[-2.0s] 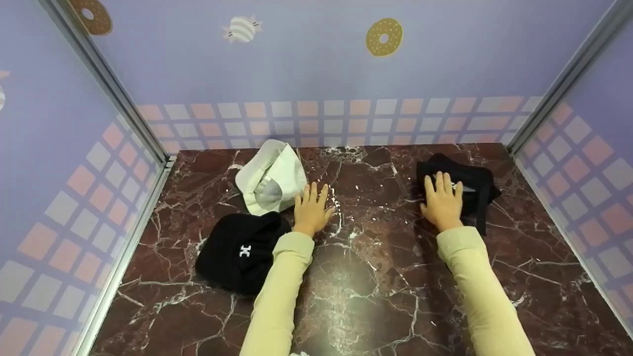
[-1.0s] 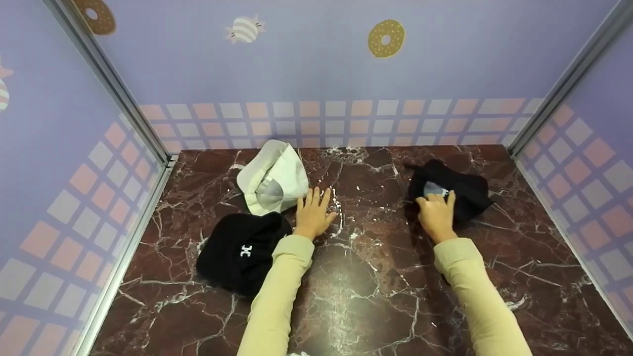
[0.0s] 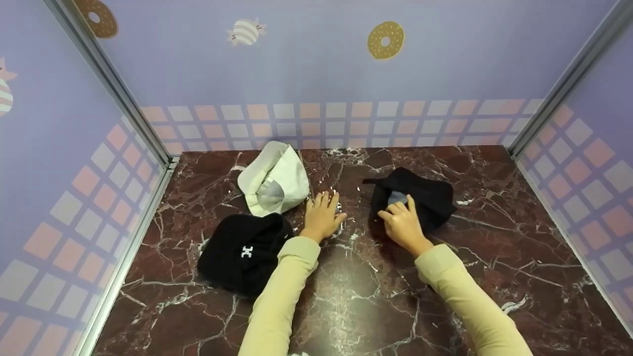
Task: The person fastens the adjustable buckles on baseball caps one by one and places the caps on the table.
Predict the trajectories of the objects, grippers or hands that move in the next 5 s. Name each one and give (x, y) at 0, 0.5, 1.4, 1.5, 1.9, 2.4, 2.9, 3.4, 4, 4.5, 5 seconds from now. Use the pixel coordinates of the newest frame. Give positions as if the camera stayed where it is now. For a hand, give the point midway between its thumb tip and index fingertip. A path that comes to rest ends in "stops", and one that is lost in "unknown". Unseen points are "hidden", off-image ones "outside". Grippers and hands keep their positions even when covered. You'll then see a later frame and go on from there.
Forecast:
black baseball cap with white letter R: (412, 200) (410, 200) (400, 201) (395, 201) (384, 205) (380, 213) (380, 215) (380, 215) (378, 215) (367, 215) (364, 215)
left hand: (338, 200) (341, 203) (339, 202) (339, 199) (345, 198) (343, 213) (339, 215) (339, 209) (355, 225) (342, 223) (339, 213)
right hand: (379, 210) (413, 187) (403, 204) (400, 205) (387, 209) (375, 219) (376, 218) (379, 210) (382, 207) (383, 202) (379, 202)

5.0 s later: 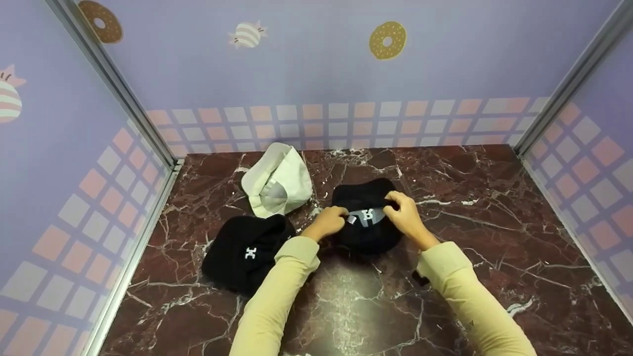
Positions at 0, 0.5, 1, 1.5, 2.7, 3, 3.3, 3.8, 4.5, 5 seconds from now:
left hand: (342, 214) (346, 220) (350, 219) (355, 215) (355, 211) (357, 215) (354, 219) (353, 223) (355, 223) (361, 224)
right hand: (382, 203) (377, 203) (374, 195) (374, 200) (368, 190) (367, 193) (365, 203) (366, 213) (364, 222) (363, 221)

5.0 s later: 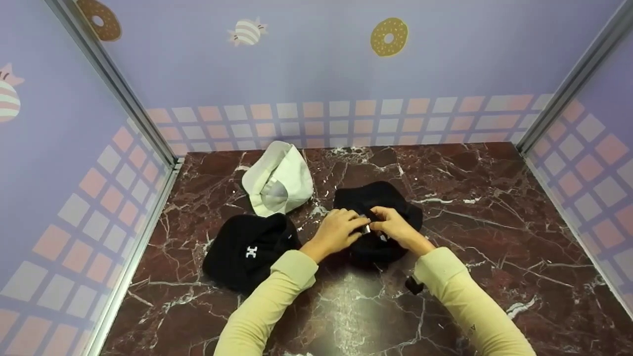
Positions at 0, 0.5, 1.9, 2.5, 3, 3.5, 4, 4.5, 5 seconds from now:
left hand: (362, 223) (363, 222) (356, 221) (354, 218) (350, 215) (353, 218) stops
right hand: (364, 220) (362, 215) (365, 208) (374, 192) (378, 205) (379, 223) (379, 225) (376, 225) (367, 221)

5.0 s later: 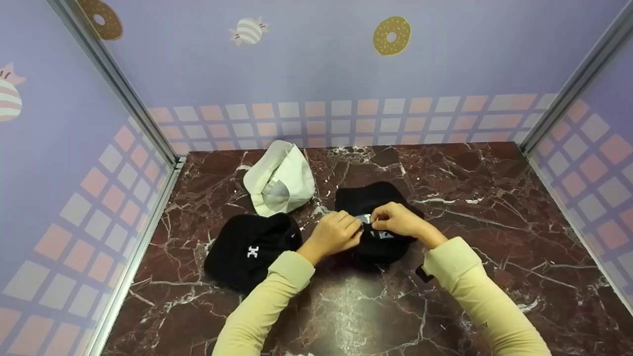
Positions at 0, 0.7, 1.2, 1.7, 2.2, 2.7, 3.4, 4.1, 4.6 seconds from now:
right hand: (369, 222) (364, 222) (362, 222) (373, 222) (371, 221) (379, 224) (372, 225) (389, 223) (360, 218)

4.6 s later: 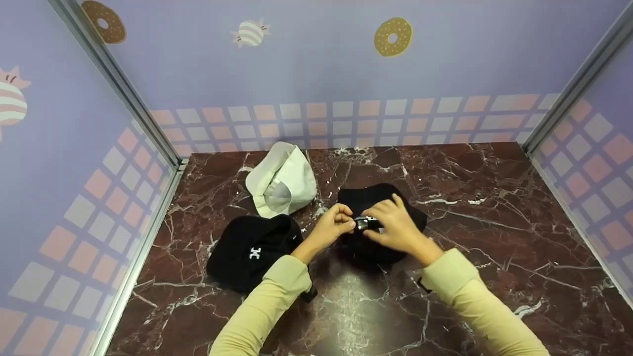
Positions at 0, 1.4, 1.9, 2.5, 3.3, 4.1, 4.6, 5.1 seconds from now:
left hand: (350, 216) (340, 219) (365, 225) (367, 230) (358, 228) (337, 226) (336, 222) (333, 221)
right hand: (361, 219) (371, 223) (374, 221) (383, 224) (385, 222) (409, 218) (412, 222) (409, 224)

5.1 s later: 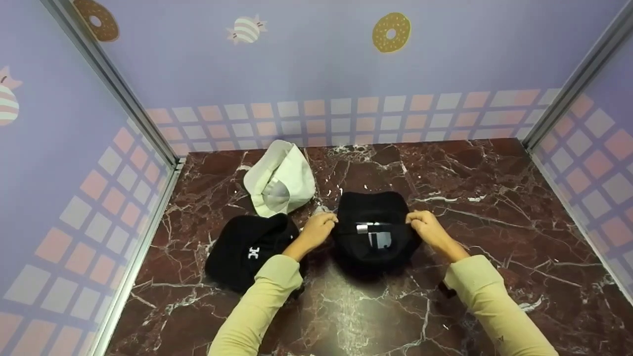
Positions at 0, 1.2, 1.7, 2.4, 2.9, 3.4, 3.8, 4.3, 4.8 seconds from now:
black baseball cap with white letter R: (374, 232) (375, 240) (377, 249) (368, 224) (366, 233) (366, 243) stops
left hand: (331, 220) (347, 227) (342, 214) (321, 181) (323, 193) (329, 203) (334, 194) (340, 200) (338, 203)
right hand: (408, 222) (398, 238) (405, 221) (413, 183) (402, 193) (403, 203) (398, 194) (376, 202) (378, 205)

